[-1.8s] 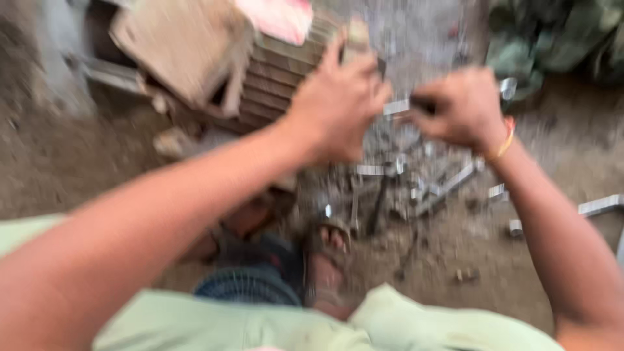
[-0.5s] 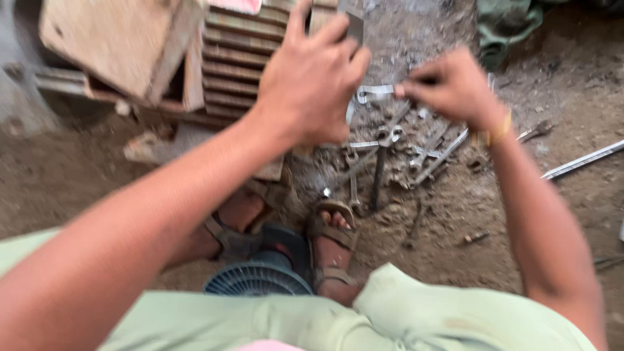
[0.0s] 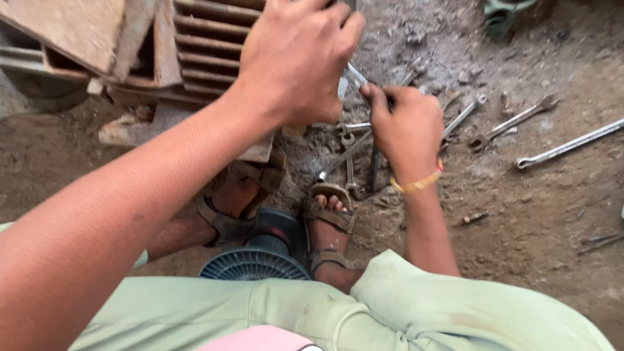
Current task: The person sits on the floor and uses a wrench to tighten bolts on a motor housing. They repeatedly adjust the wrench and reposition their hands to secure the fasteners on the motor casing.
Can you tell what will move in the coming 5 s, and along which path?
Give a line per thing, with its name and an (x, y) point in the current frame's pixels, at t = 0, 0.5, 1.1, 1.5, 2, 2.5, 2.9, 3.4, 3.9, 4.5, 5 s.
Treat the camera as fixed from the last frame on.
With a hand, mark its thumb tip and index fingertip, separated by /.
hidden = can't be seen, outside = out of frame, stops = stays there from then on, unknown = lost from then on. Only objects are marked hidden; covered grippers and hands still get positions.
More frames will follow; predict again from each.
silver double-ended ring wrench: (386, 102) (387, 101) (386, 102) (385, 101) (389, 103) (400, 88) (432, 25) (429, 58) (383, 107) (397, 91) (427, 53)
left hand: (336, 85)/(339, 37) (327, 85)/(338, 40) (320, 85)/(339, 38) (323, 83)/(334, 46) (317, 85)/(331, 56) (317, 85)/(342, 41) (327, 80)/(347, 37) (317, 85)/(335, 53) (336, 94)/(335, 56) (316, 92)/(317, 75) (325, 92)/(332, 70)
right hand: (370, 89)/(378, 99) (368, 83)/(374, 99) (372, 87)/(378, 105) (368, 86)/(378, 103) (370, 83)/(388, 101) (380, 78)/(406, 99) (402, 52)/(438, 41) (393, 67)/(420, 68) (367, 90)/(384, 111) (379, 82)/(402, 106) (401, 69)/(415, 63)

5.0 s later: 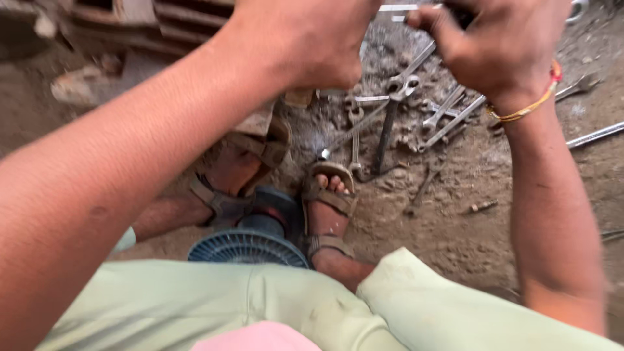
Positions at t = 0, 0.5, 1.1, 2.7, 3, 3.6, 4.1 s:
silver double-ended ring wrench: (462, 10) (467, 87) (470, 139) (425, 79) (426, 61) (412, 82) (455, 2)
left hand: (337, 52)/(347, 25) (336, 52)/(343, 24) (360, 84)/outside (325, 37)/outside (332, 25)/outside (341, 24)/outside (333, 24)/outside
right hand: (428, 30)/(445, 22) (458, 17)/(477, 29) (477, 144)/(468, 152) (425, 75)/(422, 93) (405, 39)/(420, 64) (401, 61)/(410, 88) (408, 5)/(458, 17)

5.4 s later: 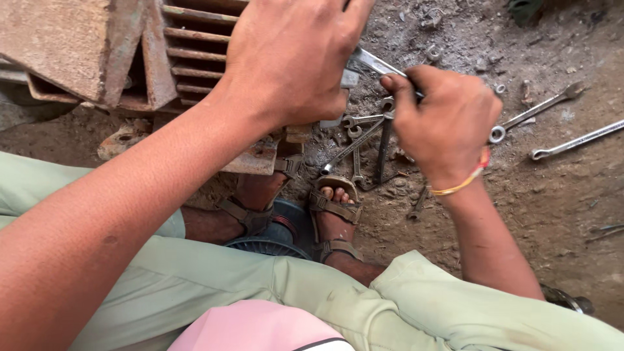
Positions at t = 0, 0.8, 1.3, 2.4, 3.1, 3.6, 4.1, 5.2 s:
silver double-ended ring wrench: (417, 91) (406, 97) outside (401, 109) (433, 45) (435, 17) (439, 17) (403, 100)
left hand: (328, 70)/(351, 8) (326, 75)/(340, 32) (335, 76)/(359, 8) (331, 75)/(338, 41) (319, 67)/(341, 27) (334, 69)/(354, 12) (327, 71)/(344, 27) (326, 69)/(341, 30)
right hand: (389, 73)/(401, 86) (388, 87)/(407, 104) outside (395, 107)/(401, 90) (404, 25)/(433, 33) (405, 31)/(413, 21) (405, 26)/(419, 23) (395, 86)/(401, 93)

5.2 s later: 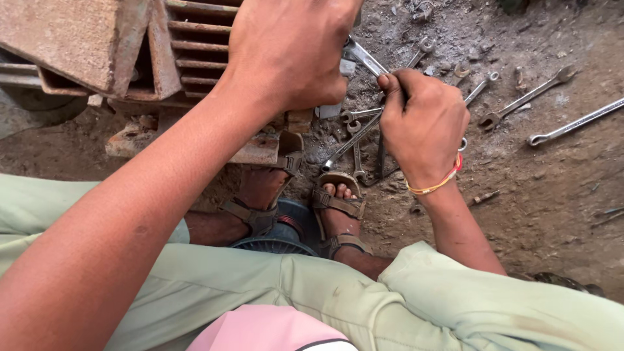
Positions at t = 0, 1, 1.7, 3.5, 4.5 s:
silver double-ended ring wrench: (398, 88) (436, 43) (411, 76) outside (395, 99)
left hand: (321, 60)/(335, 20) (325, 59)/(341, 9) (324, 64)/(344, 2) (330, 66)/(344, 5) (335, 62)/(342, 5)
right hand: (390, 74)/(396, 81) (401, 36)/(418, 46) (382, 56)/(409, 77) (394, 21)/outside (390, 93)/(397, 103)

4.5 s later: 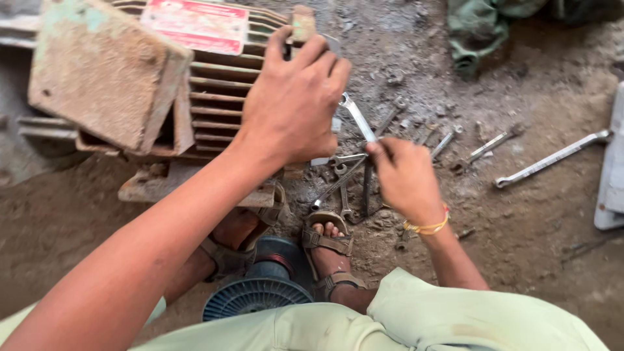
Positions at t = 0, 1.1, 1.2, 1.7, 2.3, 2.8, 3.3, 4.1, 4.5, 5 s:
silver double-ended ring wrench: (376, 148) (398, 138) (399, 141) (384, 148) (390, 136) (396, 67) (405, 69) (411, 77) (409, 68) (410, 75)
left hand: (324, 119)/(330, 77) (322, 118)/(330, 77) (321, 118)/(330, 76) (315, 118)/(326, 75) (317, 119)/(328, 77) (320, 118)/(333, 73) (316, 116)/(333, 71) (312, 124)/(330, 76) (315, 120)/(335, 73) (310, 126)/(335, 74)
right hand: (371, 144)/(378, 151) (373, 133)/(380, 136) (372, 134)/(378, 140) (374, 137)/(379, 139) (379, 140)/(386, 135) (372, 85)/(400, 67) (375, 90)/(397, 71) (376, 94)/(419, 80) (380, 88)/(421, 73) (375, 96)/(412, 82)

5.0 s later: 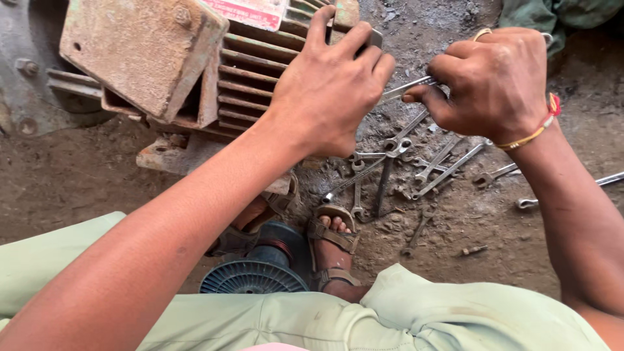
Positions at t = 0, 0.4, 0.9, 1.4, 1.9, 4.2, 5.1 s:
silver double-ended ring wrench: (450, 75) (442, 72) (446, 69) (445, 106) (391, 145) (438, 95) (407, 176)
left hand: (337, 117)/(371, 64) (331, 109)/(360, 63) (341, 108)/(367, 62) (343, 107)/(371, 59) (354, 114)/(366, 73) unknown
right hand: (409, 94)/(452, 83) (395, 102)/(426, 81) (386, 100)/(425, 88) (409, 112)/(430, 110) (384, 133)/(384, 140) (428, 95)/(438, 99) (408, 173)/(404, 179)

